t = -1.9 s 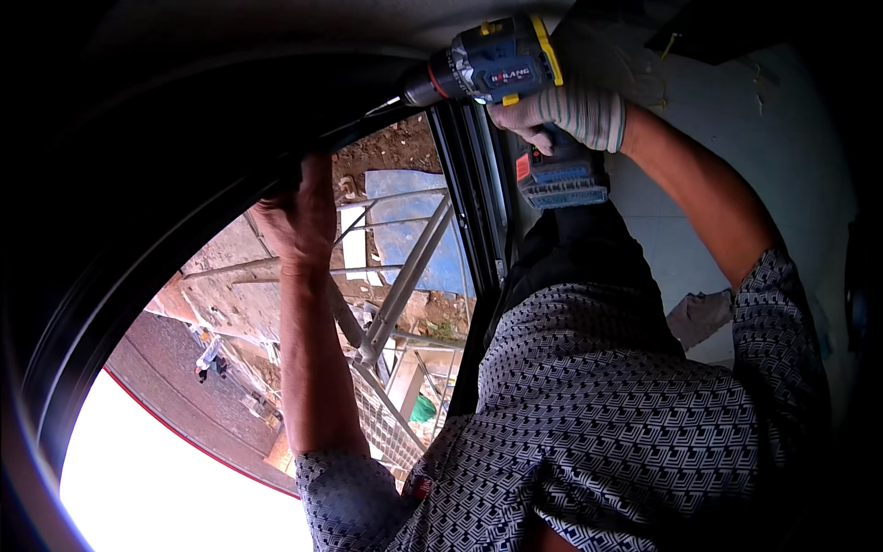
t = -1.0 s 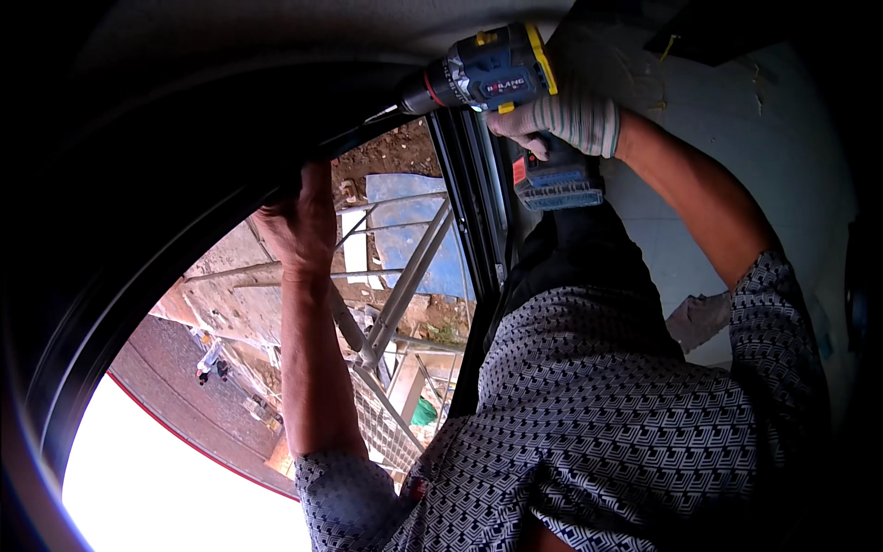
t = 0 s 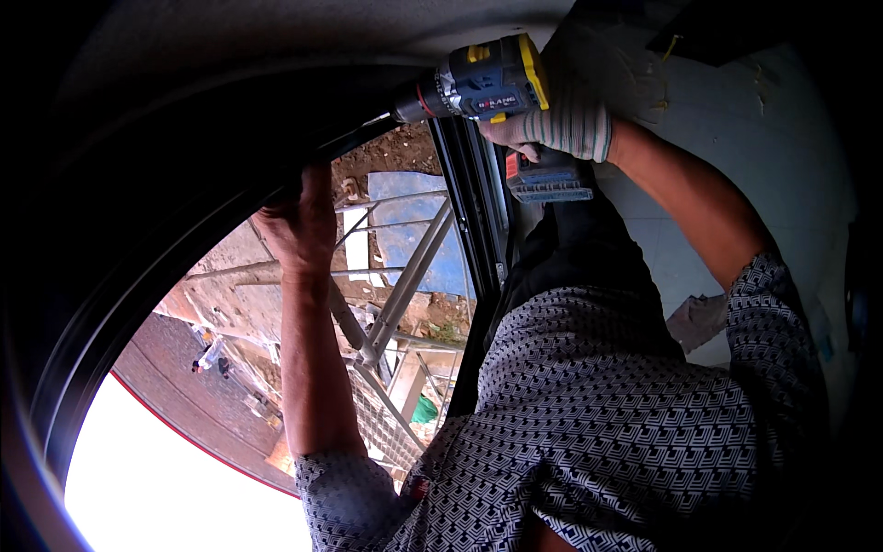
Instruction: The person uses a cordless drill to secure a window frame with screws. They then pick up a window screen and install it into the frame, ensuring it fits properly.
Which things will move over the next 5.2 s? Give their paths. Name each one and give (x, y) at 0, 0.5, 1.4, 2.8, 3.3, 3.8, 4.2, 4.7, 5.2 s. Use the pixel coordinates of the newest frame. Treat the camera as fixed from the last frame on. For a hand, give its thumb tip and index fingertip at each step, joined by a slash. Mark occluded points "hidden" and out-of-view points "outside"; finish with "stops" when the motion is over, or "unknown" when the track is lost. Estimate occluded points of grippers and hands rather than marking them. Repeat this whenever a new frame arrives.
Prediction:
blue and yellow cordless drill: (494, 86) (490, 87) (483, 109) (513, 191) (485, 218) (451, 225) (451, 232) (405, 313) (425, 407)
small brass screw: hidden hidden hidden hidden (426, 262) (422, 301) (420, 330) (359, 373) (356, 437)
left hand: (315, 151)/(306, 142) (316, 155)/(305, 138) (341, 153)/(337, 136) (451, 235)/(455, 224) (415, 274)/(415, 261) (410, 314)/(410, 303) (410, 341)/(407, 331) (418, 360)/(410, 343) (471, 394)/(434, 410)
right hand: (481, 136)/(484, 127) (479, 139)/(480, 129) (474, 149)/(468, 119) (531, 217)/(516, 199) (506, 244)/(486, 233) (484, 238)/(464, 240) (481, 239)/(460, 255) (433, 329)/(424, 325) (472, 408)/(440, 410)

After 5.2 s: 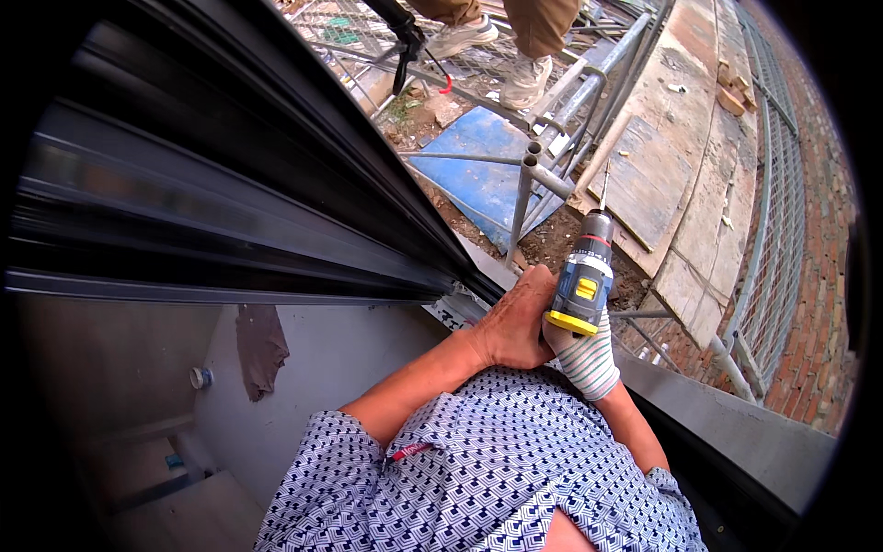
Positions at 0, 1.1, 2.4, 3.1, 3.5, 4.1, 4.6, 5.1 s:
blue and yellow cordless drill: (582, 287) (419, 344) (294, 339) (273, 346) (270, 340) (246, 348) (231, 348) (221, 347)
small brass screw: (607, 168) (513, 224) (357, 133) (336, 92) (346, 99) (331, 102) (340, 103) (341, 104)
left hand: (562, 337)/(575, 293) (445, 359)/(440, 338) (331, 364)/(325, 301) (319, 360)/(291, 294) (317, 356)/(301, 290) (295, 349)/(277, 295) (282, 335)/(278, 303) (276, 332)/(272, 316)
right hand: (544, 319)/(559, 282) (505, 139)/(489, 132) (365, 94)/(348, 76) (359, 89)/(349, 82) (360, 92)/(352, 81) (332, 151)/(342, 92) (356, 140)/(372, 106) (355, 142)/(374, 118)

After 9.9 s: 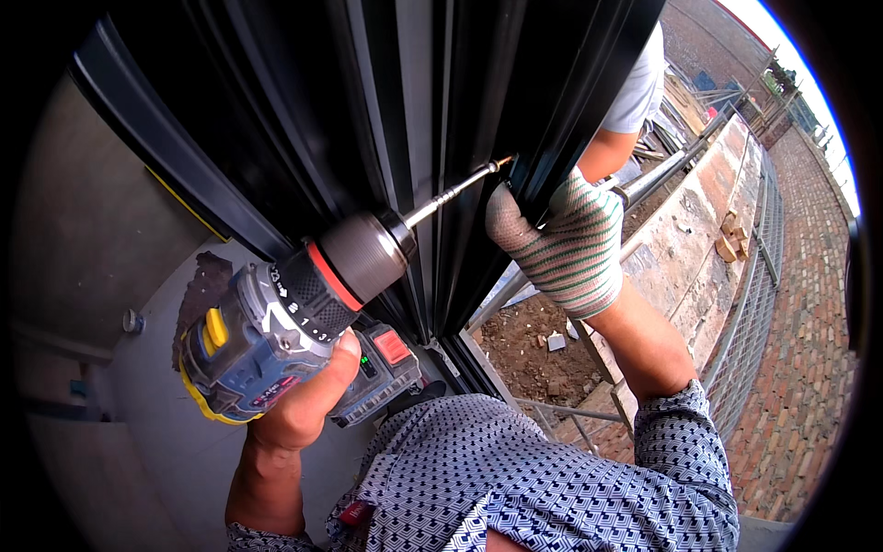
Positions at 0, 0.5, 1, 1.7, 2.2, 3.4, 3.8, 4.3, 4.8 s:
blue and yellow cordless drill: (270, 333) (282, 351) (274, 356) (272, 357) (272, 366) (267, 360) (262, 361) stops
left hand: (347, 347)/(340, 317) (346, 347)/(348, 335) (336, 346)/(336, 328) (350, 354)/(350, 329) (350, 364)/(343, 329) (342, 359)/(334, 317) stops
right hand: (493, 198)/(509, 188) (491, 200)/(505, 190) (494, 202)/(505, 192) (490, 198)/(506, 175) stops

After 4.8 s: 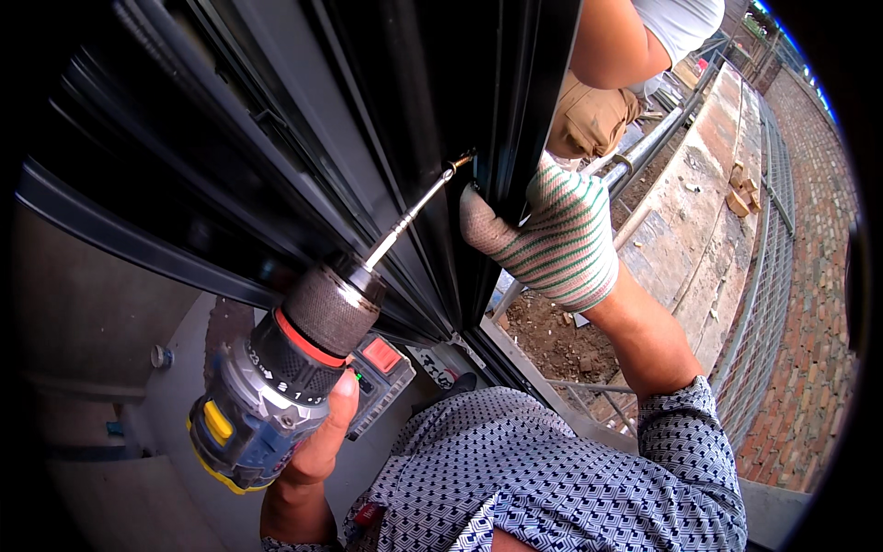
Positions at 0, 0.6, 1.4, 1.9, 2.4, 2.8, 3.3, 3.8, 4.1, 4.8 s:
blue and yellow cordless drill: (270, 396) (268, 402) (280, 410) (278, 414) (277, 407) (287, 397) (290, 395) (280, 388) (273, 380) (260, 393)
small brass screw: (461, 161) (460, 161) (459, 159) (456, 163) (458, 158) (470, 156) (485, 158) (497, 159) (503, 160) (473, 174)
left hand: (341, 381)/(329, 343) (338, 383)/(328, 348) (345, 390)/(327, 356) (347, 391)/(329, 360) (350, 389)/(330, 357) (355, 386)/(332, 349) (365, 390)/(364, 374) (347, 381)/(341, 357) (338, 379)/(330, 355) (326, 386)/(319, 360)
right hand: (471, 203)/(479, 169) (469, 202)/(477, 168) (465, 201)/(479, 170) (466, 201)/(477, 172) (462, 200)/(476, 171) (471, 200)/(496, 137) (489, 185)/(474, 146) (495, 182)/(474, 151) (502, 184)/(505, 120) (475, 195)/(489, 146)

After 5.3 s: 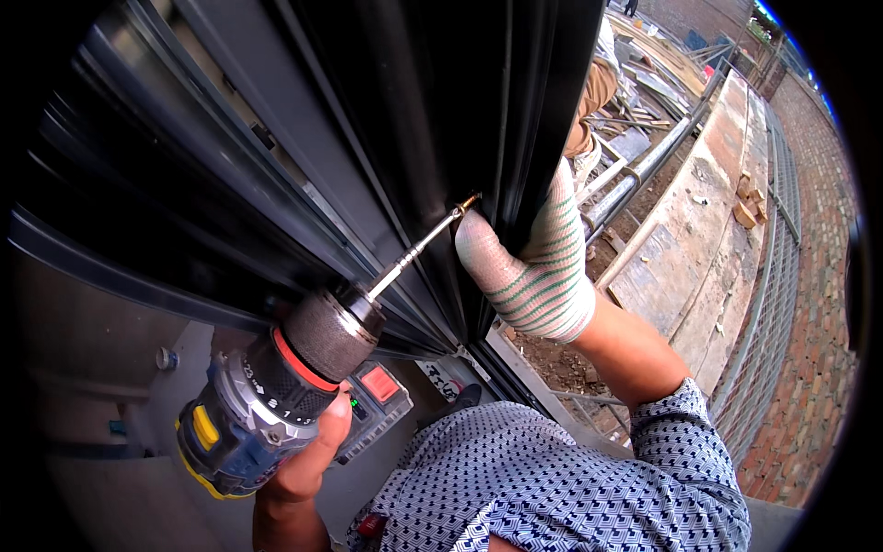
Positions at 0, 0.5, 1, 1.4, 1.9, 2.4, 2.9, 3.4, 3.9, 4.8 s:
blue and yellow cordless drill: (262, 406) (266, 405) (266, 409) (260, 407) (264, 398) (267, 401) (269, 398) (268, 401) (255, 407) (244, 404)
small brass screw: (469, 203) (472, 204) (463, 206) (454, 205) (452, 203) (458, 203) (457, 202) (459, 203) (433, 207) (375, 218)
left hand: (334, 402)/(324, 370) (336, 401)/(326, 364) (331, 400)/(327, 375) (328, 396)/(327, 376) (325, 388)/(327, 375) (331, 391)/(326, 374) (332, 387)/(327, 373) (326, 387)/(323, 374) (315, 387)/(318, 375) (312, 396)/(293, 348)
right hand: (463, 226)/(485, 154) (469, 225)/(472, 151) (458, 214)/(467, 160) (454, 215)/(469, 162) (446, 224)/(449, 165) (498, 197)/(477, 139) (495, 202)/(471, 157) (495, 209)/(472, 144) (483, 201)/(461, 165) (448, 242)/(462, 172)

